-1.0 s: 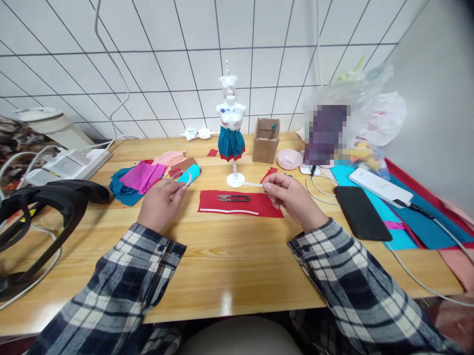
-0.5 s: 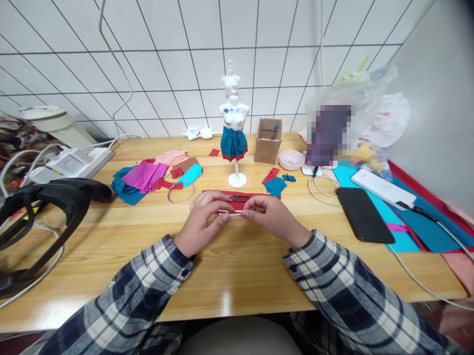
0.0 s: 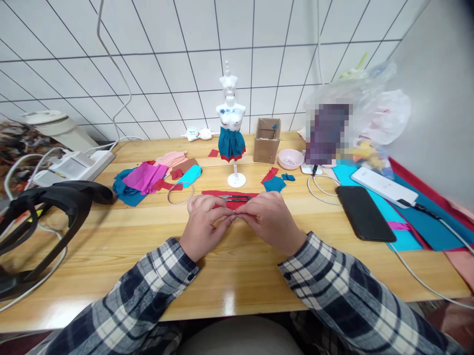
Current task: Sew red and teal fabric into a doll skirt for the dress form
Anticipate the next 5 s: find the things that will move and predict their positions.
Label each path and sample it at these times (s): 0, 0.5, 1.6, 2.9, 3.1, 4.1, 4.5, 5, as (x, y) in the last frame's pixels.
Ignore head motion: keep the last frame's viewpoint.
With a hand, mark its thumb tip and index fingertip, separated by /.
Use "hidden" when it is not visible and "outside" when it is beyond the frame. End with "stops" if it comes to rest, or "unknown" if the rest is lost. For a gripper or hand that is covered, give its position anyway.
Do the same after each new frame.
red fabric strip: (237, 202) (237, 202) (237, 202) (237, 202) (237, 202) (237, 202) (233, 206) (223, 205)
short white tape piece: (252, 212) (266, 212) (266, 214) (270, 214) (272, 215) (272, 215) (266, 218) (252, 217)
white tape backing strip: (210, 211) (210, 211) (210, 211) (210, 211) (210, 211) (210, 211) (218, 213) (218, 215)
left hand: (234, 216)/(235, 215) (250, 228)/(254, 213) (253, 230)/(262, 213) (257, 234)/(260, 217) (257, 234)/(261, 217) (257, 235)/(260, 216) (212, 198)/(211, 200) (211, 208)/(203, 202)
right hand: (238, 214)/(236, 214) (273, 207)/(276, 206) (272, 212)/(276, 210) (278, 211)/(283, 208) (284, 211)/(285, 209) (283, 207)/(288, 206) (261, 198)/(259, 195) (247, 199)/(249, 200)

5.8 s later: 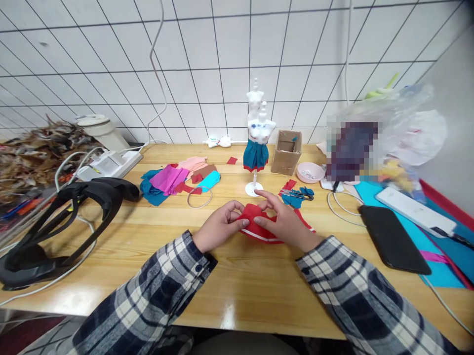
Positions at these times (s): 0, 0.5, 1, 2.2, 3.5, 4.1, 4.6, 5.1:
red fabric strip: (259, 223) (270, 223) (254, 216) (255, 215) (258, 214) (255, 218) (252, 218) (256, 228)
short white tape piece: (285, 239) (300, 249) hidden hidden hidden hidden hidden (275, 261)
white tape backing strip: (250, 234) (251, 226) hidden hidden hidden hidden hidden (237, 220)
left hand: (254, 220)/(246, 215) (248, 219)/(245, 226) (251, 214)/(258, 217) (250, 222)/(252, 227) (251, 225)/(251, 234) (251, 224)/(252, 234) (250, 221)/(253, 228) (229, 206)/(236, 204)
right hand: (254, 218)/(254, 194) (270, 207)/(265, 190) (261, 216)/(253, 215) (255, 221)/(252, 222) (258, 220)/(257, 225) (258, 223)/(257, 226) (258, 215)/(256, 218) unknown

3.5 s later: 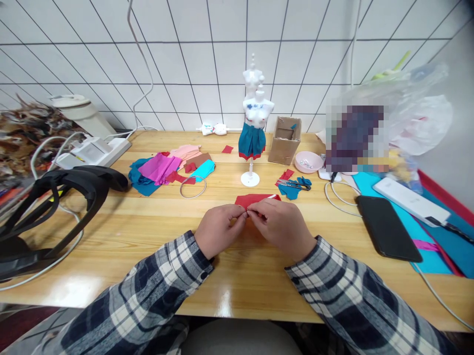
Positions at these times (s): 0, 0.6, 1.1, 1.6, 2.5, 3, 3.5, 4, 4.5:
red fabric strip: (253, 204) (249, 208) (247, 208) (251, 218) (250, 222) (248, 230) (247, 232) (244, 231) (237, 227)
short white tape piece: hidden hidden hidden (269, 251) (236, 249) (235, 250) (233, 249) (230, 248) (219, 245)
white tape backing strip: hidden hidden hidden (230, 210) (242, 195) (245, 202) (245, 206) (242, 203) (242, 198)
left hand: (245, 215)/(245, 225) (246, 215)/(246, 225) (244, 211)/(247, 219) (222, 196)/(229, 193) (248, 206)/(246, 206) (248, 214)/(250, 211) (247, 214)/(249, 213) (248, 211)/(247, 214) (239, 210)/(241, 213)

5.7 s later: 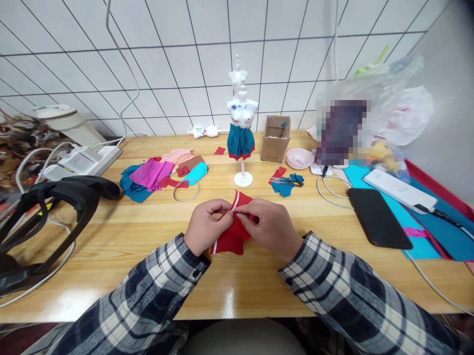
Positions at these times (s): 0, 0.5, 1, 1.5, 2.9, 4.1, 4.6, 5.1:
red fabric strip: (231, 229) (233, 231) (232, 232) (234, 232) (225, 232) (234, 216) (271, 229) (272, 225)
short white tape piece: (215, 248) (216, 249) (216, 249) (217, 249) (210, 263) (257, 246) (303, 255) (308, 241)
white tape backing strip: (236, 199) (236, 204) (236, 204) (239, 204) (282, 138) hidden hidden hidden
left hand: (233, 214)/(235, 215) (237, 213)/(238, 216) (238, 213)/(239, 216) (242, 215)/(243, 214) (229, 210)/(235, 204) (184, 191)/(176, 177) (229, 213)/(237, 206) (227, 215)/(233, 211)
right hand: (240, 215)/(235, 213) (242, 213)/(239, 213) (244, 211)/(242, 212) (246, 209)/(245, 211) (301, 132)/(300, 134) (260, 226)/(253, 212) (291, 219)/(283, 219) (286, 196)/(285, 195)

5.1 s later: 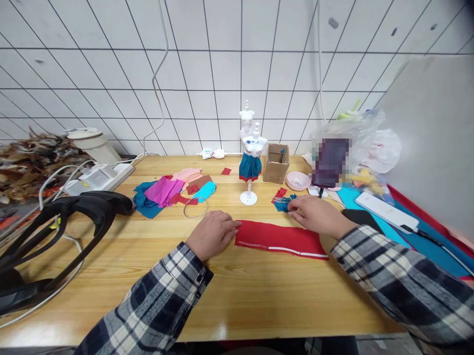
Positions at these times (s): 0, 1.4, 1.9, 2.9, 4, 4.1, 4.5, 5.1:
red fabric strip: (281, 240) (272, 235) (272, 235) (266, 234) (260, 233) stops
teal fabric strip: (283, 205) (276, 225) (278, 277) (259, 277) (251, 257) stops
short white tape piece: (314, 255) (299, 241) stops
left hand: (238, 231)/(242, 227) (239, 255)/(238, 252) (246, 285)/(246, 286) (234, 246)/(239, 242) (228, 245)/(230, 243) (228, 245)/(230, 243) (230, 241)/(230, 241) (230, 248)/(230, 241)
right hand: (290, 214)/(289, 213) (314, 200)/(312, 202) (316, 257)/(287, 229) (248, 267)/(248, 271) (236, 248)/(236, 252) stops

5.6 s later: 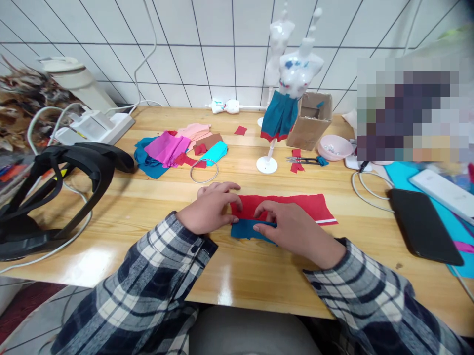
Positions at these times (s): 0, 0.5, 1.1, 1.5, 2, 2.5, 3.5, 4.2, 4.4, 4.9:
red fabric strip: (284, 207) (282, 206) (282, 206) (281, 207) (281, 205) (281, 205) (288, 208) (270, 199) (283, 199) (278, 196)
teal fabric strip: (261, 232) (261, 232) (261, 230) (260, 230) (265, 231) (260, 229) (255, 243) (245, 211) (251, 193) (251, 180)
short white tape piece: (326, 221) (326, 221) (326, 221) (326, 221) (326, 221) (326, 221) (322, 225) (297, 222) (304, 229) (283, 225)
left hand: (237, 219)/(240, 211) (234, 219)/(238, 211) (233, 218)/(238, 210) (250, 209)/(252, 199) (260, 214)/(261, 185) (248, 212)/(248, 185) (258, 237)/(253, 213) (232, 192)/(232, 187) (262, 213)/(256, 222) (283, 208)/(277, 210)
right hand: (257, 225)/(257, 217) (270, 229)/(273, 222) (269, 221)/(274, 216) (269, 222)/(273, 215) (271, 222)/(273, 212) (272, 222)/(275, 214) (261, 227)/(257, 205) (287, 204)/(295, 207) (289, 193)/(295, 192) (282, 187)/(294, 172)

